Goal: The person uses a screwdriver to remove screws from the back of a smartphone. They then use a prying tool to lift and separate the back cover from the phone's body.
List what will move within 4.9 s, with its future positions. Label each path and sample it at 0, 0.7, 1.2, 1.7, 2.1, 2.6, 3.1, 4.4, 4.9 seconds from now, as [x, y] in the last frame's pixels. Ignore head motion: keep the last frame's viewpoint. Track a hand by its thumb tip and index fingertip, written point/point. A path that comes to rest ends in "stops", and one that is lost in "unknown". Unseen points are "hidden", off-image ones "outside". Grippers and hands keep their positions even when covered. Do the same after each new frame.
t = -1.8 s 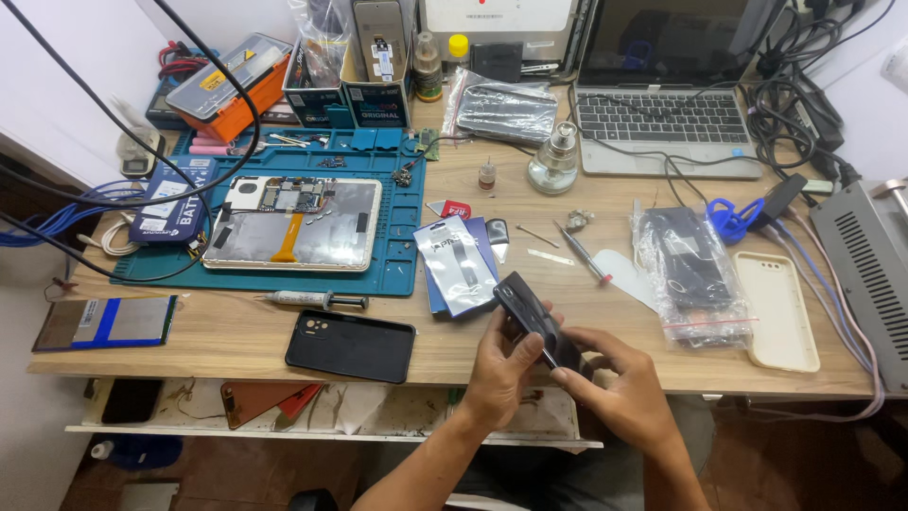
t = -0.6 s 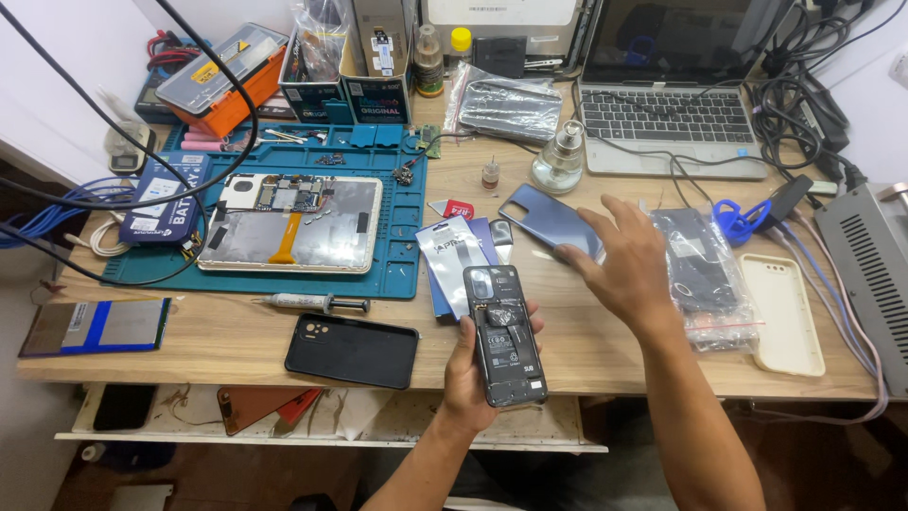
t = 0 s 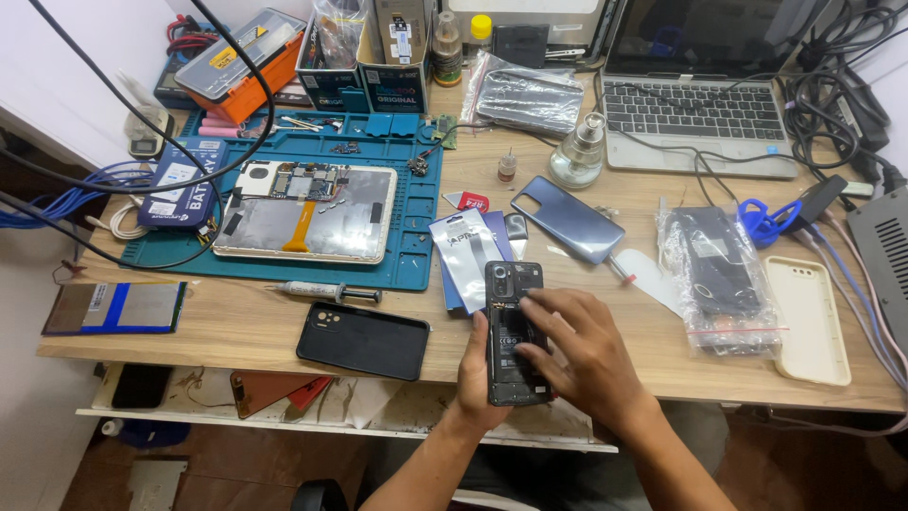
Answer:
black smartphone body: [516, 334] [521, 328] [530, 326] [587, 330] [578, 345] stops
black phone case: [363, 341] [363, 341] [363, 341] [363, 341] [364, 341] [358, 345] [452, 340] [561, 240] [561, 240]
small crumpled gray wad: [606, 212] [606, 212] [606, 212] [606, 212] [606, 212] [606, 212] [606, 212] [630, 194] [538, 391]
left hand: [478, 313]/[534, 299] [491, 317]/[532, 300] [519, 339]/[514, 293] [517, 398]/[517, 361] [377, 381]/[373, 354] [379, 380]/[384, 370] [475, 378]/[474, 387] [490, 330]/[486, 313] [468, 325]/[466, 310]
right hand: [521, 345]/[527, 303] [516, 360]/[532, 309] [530, 376]/[537, 314] [597, 369]/[600, 310] [592, 384]/[586, 322] [584, 383]/[574, 324] [553, 403]/[560, 326] [647, 194]/[639, 185] [548, 367]/[535, 369]

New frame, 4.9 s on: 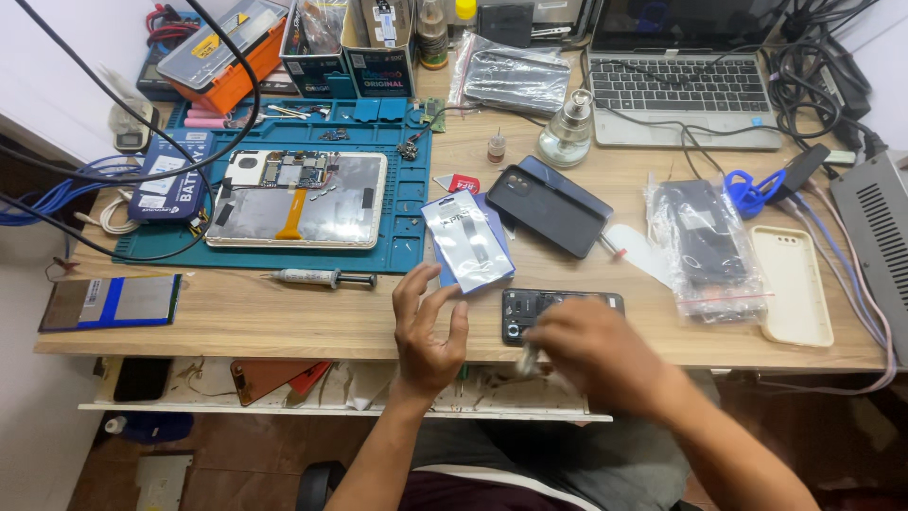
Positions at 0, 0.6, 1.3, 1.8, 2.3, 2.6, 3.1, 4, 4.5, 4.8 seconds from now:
black phone case: [545, 212] [545, 212] [545, 212] [545, 212] [545, 212] [553, 216] [580, 203] stops
precision screwdriver with red cap: [610, 246] [610, 246] [637, 218] [655, 199] [616, 213] [623, 218] [634, 225] [654, 307] [672, 297] [661, 292]
left hand: [462, 303]/[459, 288] [462, 304]/[461, 291] [471, 302]/[469, 289] [472, 303]/[470, 289] [473, 304]/[470, 290] [472, 304]/[469, 289] [475, 304]/[470, 290] [515, 334]/[504, 317] [517, 334]/[507, 315] [517, 335]/[506, 309]
right hand: [542, 340]/[529, 343] [545, 372]/[550, 368] [648, 240]/[636, 201] [683, 226]/[680, 205] [605, 213]/[593, 200] [551, 260]/[570, 205] [612, 225]/[620, 188] [654, 325]/[664, 308] [678, 316]/[692, 305] [672, 310]/[686, 300]

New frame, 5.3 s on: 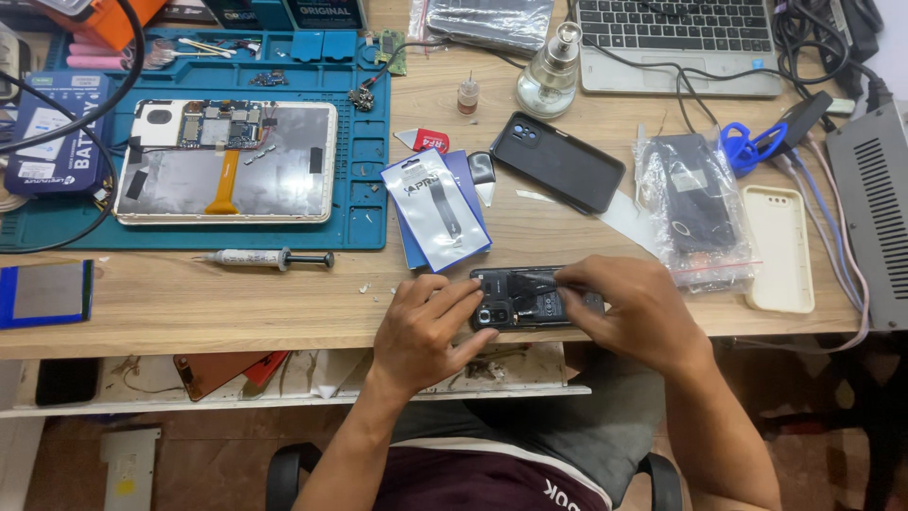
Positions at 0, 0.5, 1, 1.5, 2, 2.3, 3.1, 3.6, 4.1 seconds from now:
precision screwdriver with red cap: [562, 281] [559, 277] [524, 267] [516, 265] [520, 267] [523, 263] [525, 265] [529, 263] [532, 266]
right hand: [560, 289]/[556, 277] [551, 281]/[547, 273] [524, 275]/[515, 249] [521, 269]/[495, 238] [526, 277]/[488, 234] [524, 274]/[505, 238] [523, 274]/[510, 237] [525, 273]/[523, 238] [529, 268]/[525, 248]

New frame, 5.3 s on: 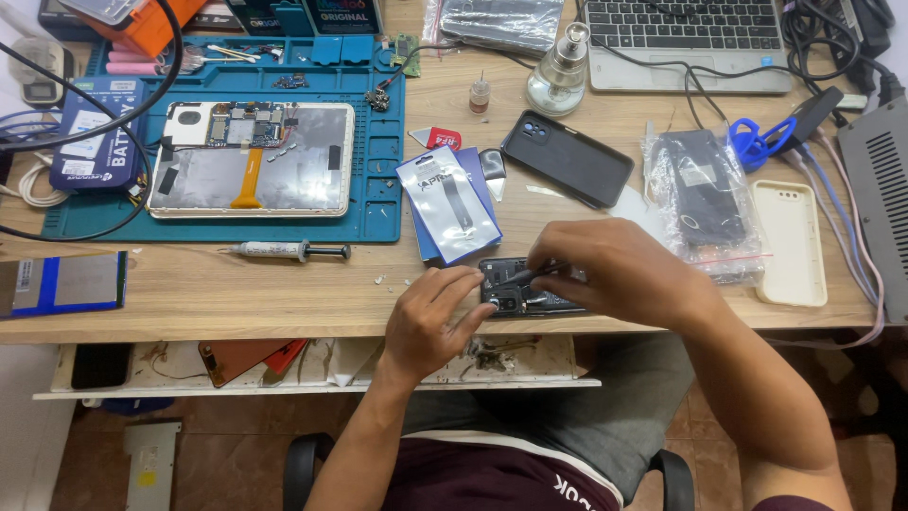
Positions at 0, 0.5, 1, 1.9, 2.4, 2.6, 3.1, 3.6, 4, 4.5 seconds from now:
precision screwdriver with red cap: [532, 274] [531, 267] [498, 265] [485, 261] [484, 258] [487, 259] [491, 253] [491, 251] [500, 258] [526, 255]
left hand: [493, 304]/[486, 276] [479, 292]/[475, 295] [482, 293]/[477, 297] [480, 291]/[476, 295] [481, 292]/[477, 296] [481, 292]/[477, 293] [480, 294]/[478, 295] [480, 293]/[478, 294] [476, 290]/[474, 294] [465, 284]/[461, 289]
right hand: [539, 282]/[534, 271] [523, 270]/[522, 264] [514, 267]/[509, 260] [494, 265]/[477, 231] [491, 251]/[480, 225] [494, 260]/[472, 228] [498, 256]/[490, 235] [503, 257]/[486, 235] [505, 266]/[498, 236] [526, 265]/[525, 253]

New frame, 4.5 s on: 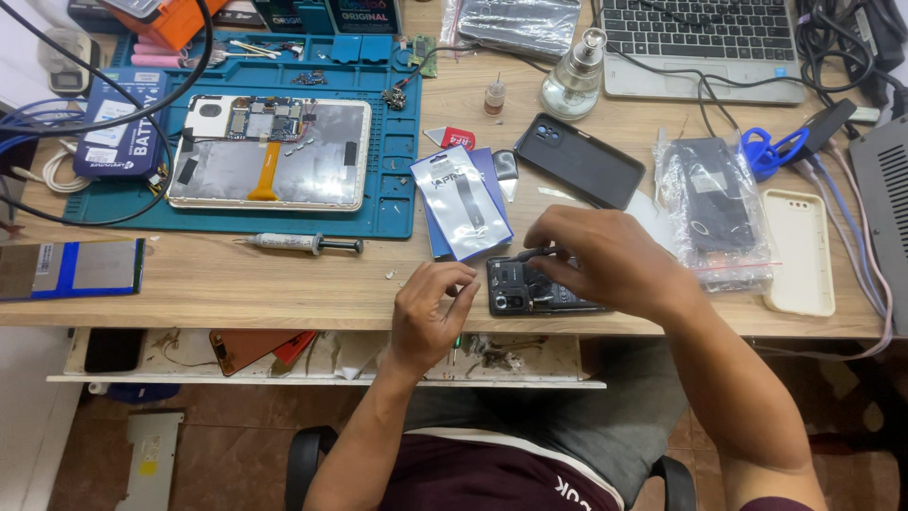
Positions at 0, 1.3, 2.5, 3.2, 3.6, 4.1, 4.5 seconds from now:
precision screwdriver with red cap: [538, 253] [505, 269] [500, 254] [519, 258] [603, 235] [650, 254] [612, 274]
left hand: [477, 280]/[472, 284] [490, 290]/[486, 291] [489, 290]/[487, 293] [494, 290]/[490, 293] [510, 271]/[511, 270] [586, 162]/[579, 163] [520, 267]/[526, 256]
right hand: [537, 262]/[537, 250] [506, 273]/[498, 254] [510, 258]/[483, 226] [528, 264]/[516, 248] [611, 241]/[610, 232] [659, 260]/[667, 258] [614, 281]/[623, 272]

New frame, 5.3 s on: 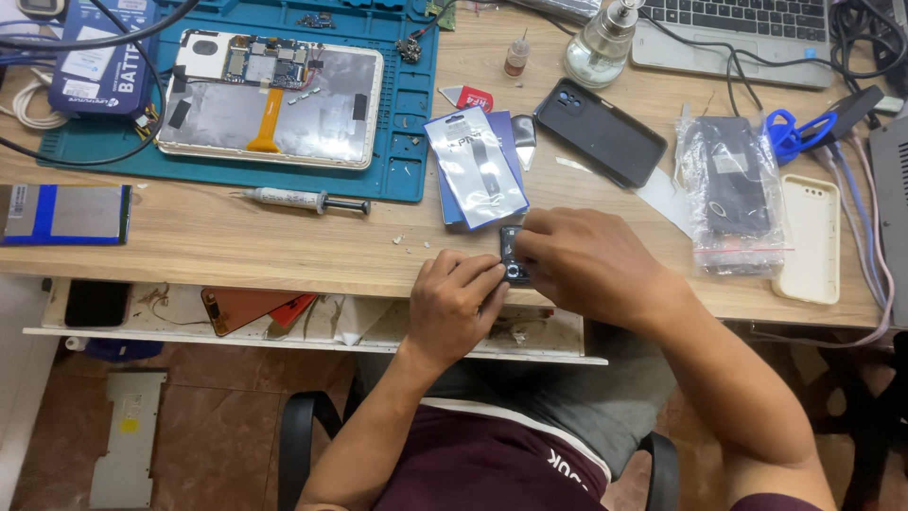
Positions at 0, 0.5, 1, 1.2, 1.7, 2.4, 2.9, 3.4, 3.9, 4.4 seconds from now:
precision screwdriver with red cap: hidden hidden hidden hidden hidden hidden hidden hidden [522, 249] [549, 258]
right hand: [532, 263]/[531, 256] [520, 253]/[521, 248] [521, 244]/[532, 240] [522, 251]/[522, 237] [519, 243]/[532, 253] [521, 248]/[513, 232] [523, 246]/[510, 228] [527, 246]/[504, 213] [540, 256]/[522, 234] [555, 263]/[552, 253]

